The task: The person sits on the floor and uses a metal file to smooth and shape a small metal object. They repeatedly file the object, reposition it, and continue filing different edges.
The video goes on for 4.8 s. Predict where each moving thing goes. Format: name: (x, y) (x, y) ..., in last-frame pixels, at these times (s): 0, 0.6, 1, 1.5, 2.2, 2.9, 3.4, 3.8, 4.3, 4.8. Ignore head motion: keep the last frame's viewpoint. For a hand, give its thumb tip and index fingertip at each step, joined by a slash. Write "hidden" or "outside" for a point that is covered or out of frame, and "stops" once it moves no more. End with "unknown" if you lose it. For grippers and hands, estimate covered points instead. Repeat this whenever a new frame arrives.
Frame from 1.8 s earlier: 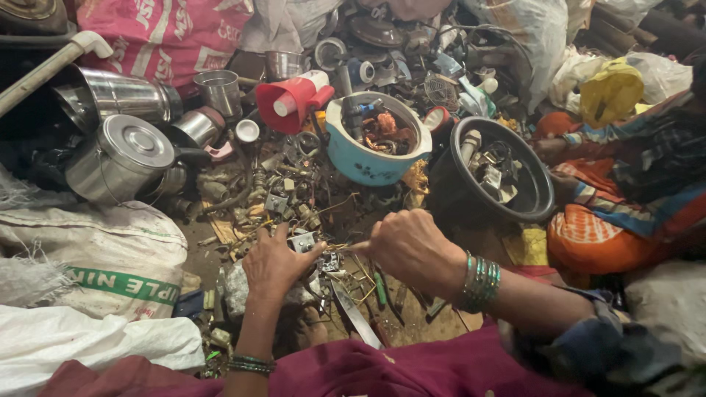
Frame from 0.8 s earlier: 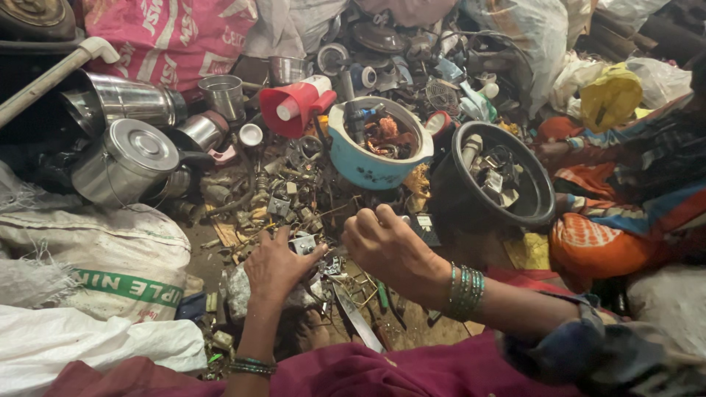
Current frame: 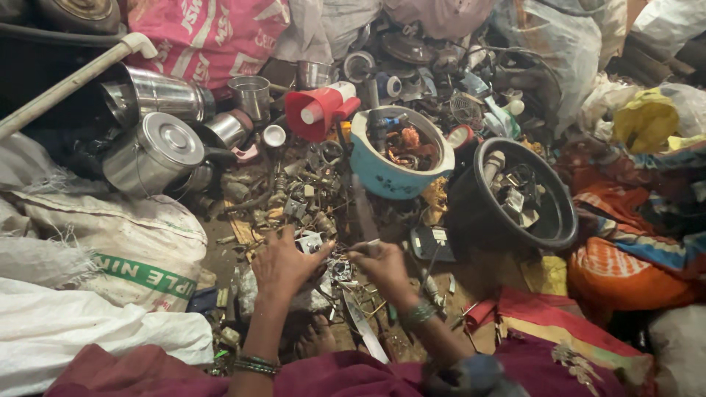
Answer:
knife-like metal file: (365, 221) (343, 227) (346, 229) (350, 230) (359, 228) (393, 278) (377, 270) (375, 268) (372, 262) (361, 244)
left hand: (332, 247)/(289, 229) (335, 250)/(293, 230) (335, 249)/(294, 230) (337, 250)/(296, 233) (337, 253)/(297, 234) (327, 263)/(305, 238) (327, 265)/(307, 244) (327, 263)/(310, 244) (332, 260)/(306, 237) (332, 270)/(307, 243)
right hand: (353, 256)/(352, 253) (336, 256)/(342, 257) (340, 256)/(344, 254) (342, 260)/(346, 258) (349, 263)/(352, 256) (420, 304)/(414, 278) (417, 286)/(404, 271) (413, 283)/(401, 270) (402, 274)/(389, 259) (379, 245)/(391, 239)

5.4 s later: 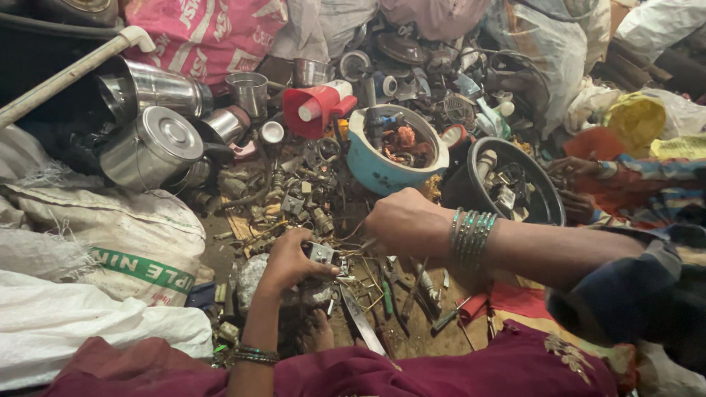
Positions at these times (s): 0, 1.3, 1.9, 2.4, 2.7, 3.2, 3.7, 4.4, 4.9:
small metal motor with bracket: (320, 257) (316, 255) (316, 253) (320, 255) (320, 255) (320, 256) (310, 248) (309, 248) (322, 257)
left hand: (334, 275)/(312, 242) (330, 270)/(307, 233) (330, 270)/(306, 231) (333, 270)/(311, 239) (334, 271)/(312, 234) (335, 273)/(314, 239) (324, 262)/(305, 236) (322, 261)/(297, 231) (336, 274)/(317, 233)
right hand: (383, 250)/(392, 240) (399, 253)/(398, 239) (397, 250)/(401, 239) (392, 253)/(398, 254) (390, 255)/(397, 252) (393, 253)/(395, 242) (382, 253)/(382, 244) (390, 254)/(388, 253) (385, 259)/(382, 260)

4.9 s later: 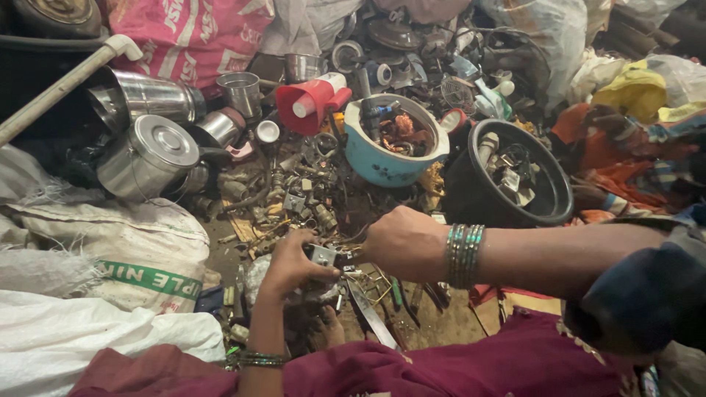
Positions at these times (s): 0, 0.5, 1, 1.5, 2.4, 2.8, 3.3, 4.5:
knife-like metal file: (356, 251) (352, 248) (347, 238) (353, 237) (355, 242) (361, 243) (357, 249) (347, 247)
small metal motor with bracket: (322, 258) (309, 257) (296, 247) (296, 247) (299, 248) (307, 248) stops
left hand: (337, 275)/(316, 235) (325, 270)/(304, 236) (311, 257)/(294, 231) (311, 257)/(295, 234) (314, 257)/(291, 226) (320, 259)/(299, 237) (323, 259)/(297, 228) (320, 260)/(298, 231)
right hand: (383, 258)/(380, 259) (380, 253)/(389, 241) (373, 243)/(375, 236) (380, 243)/(386, 238) (382, 248)/(385, 242) (383, 246)/(389, 243) (390, 245)/(395, 244) (379, 242)/(388, 235)

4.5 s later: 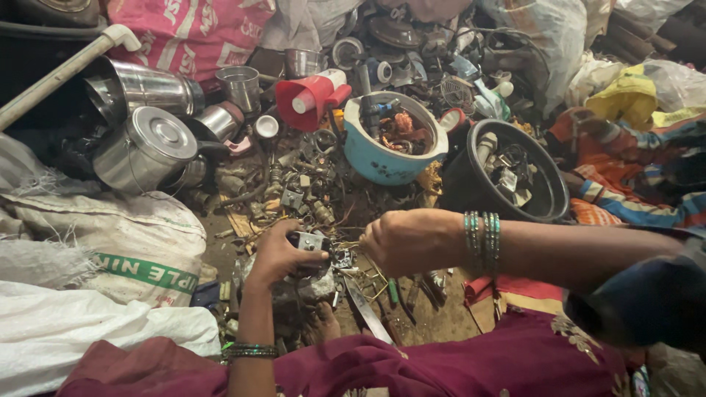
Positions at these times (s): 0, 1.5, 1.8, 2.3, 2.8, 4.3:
knife-like metal file: (353, 243) (360, 237) (381, 241) (353, 228) (358, 235) (354, 230)
small metal motor with bracket: (310, 245) (304, 244) (304, 234) (321, 246) (341, 269) (332, 256)
left hand: (324, 255)/(303, 226) (319, 255)/(302, 234) (320, 240)/(302, 221) (343, 243)/(301, 242) (364, 288)/(309, 239) (364, 276)/(321, 240)
right hand: (385, 239)/(394, 232) (395, 236)/(394, 225) (395, 263)/(394, 250) (352, 262)/(346, 254) (355, 279)/(351, 264) (349, 266)/(344, 250)

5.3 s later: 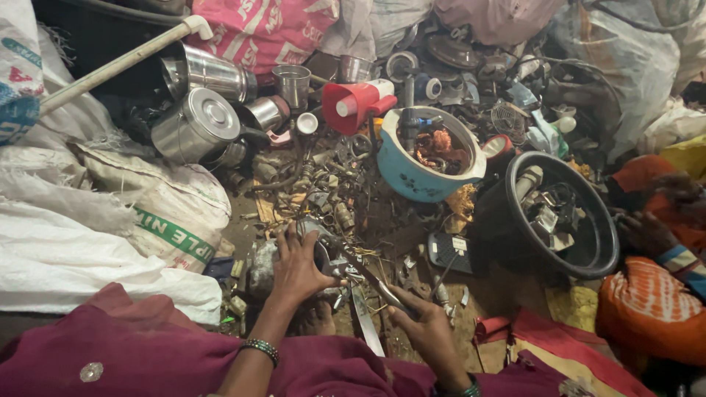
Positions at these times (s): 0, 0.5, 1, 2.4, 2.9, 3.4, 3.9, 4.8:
knife-like metal file: (373, 280) (366, 281) (365, 280) (363, 284) (360, 273) (358, 280) (360, 277) (364, 276)
left hand: (343, 287)/(314, 231) (342, 287)/(314, 231) (342, 286)/(315, 230) (332, 285)/(320, 232) (334, 284)/(323, 232) (328, 286)/(323, 234) (332, 287)/(327, 234) (334, 284)/(325, 232)
right hand: (390, 310)/(390, 284) (388, 312)/(388, 290) (386, 313)/(387, 291) (382, 314)/(382, 296) (408, 313)/(390, 279) (379, 317)/(373, 298) (387, 316)/(383, 289) (398, 317)/(384, 279)

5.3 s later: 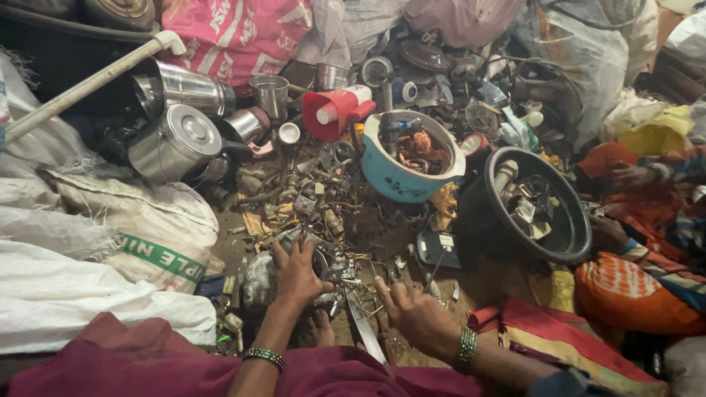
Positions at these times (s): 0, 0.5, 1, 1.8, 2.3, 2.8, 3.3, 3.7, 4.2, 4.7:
knife-like metal file: (362, 283) (366, 271) (358, 281) (367, 284) (364, 285) (363, 285) (367, 291) (364, 294) (364, 298) (364, 290)
left hand: (332, 290)/(316, 240) (334, 298)/(323, 245) (331, 290)/(312, 236) (331, 293)/(312, 235) (335, 290)/(314, 233) (338, 291)/(316, 235) (336, 297)/(329, 244) stops
right hand: (399, 307)/(382, 277) (411, 289)/(386, 268) (389, 318)/(375, 284) (396, 318)/(391, 293) (390, 320)/(386, 294) (390, 320)/(387, 294) (395, 309)/(375, 320) (381, 326)/(385, 337) (379, 326)/(380, 323) (382, 326)/(394, 319)

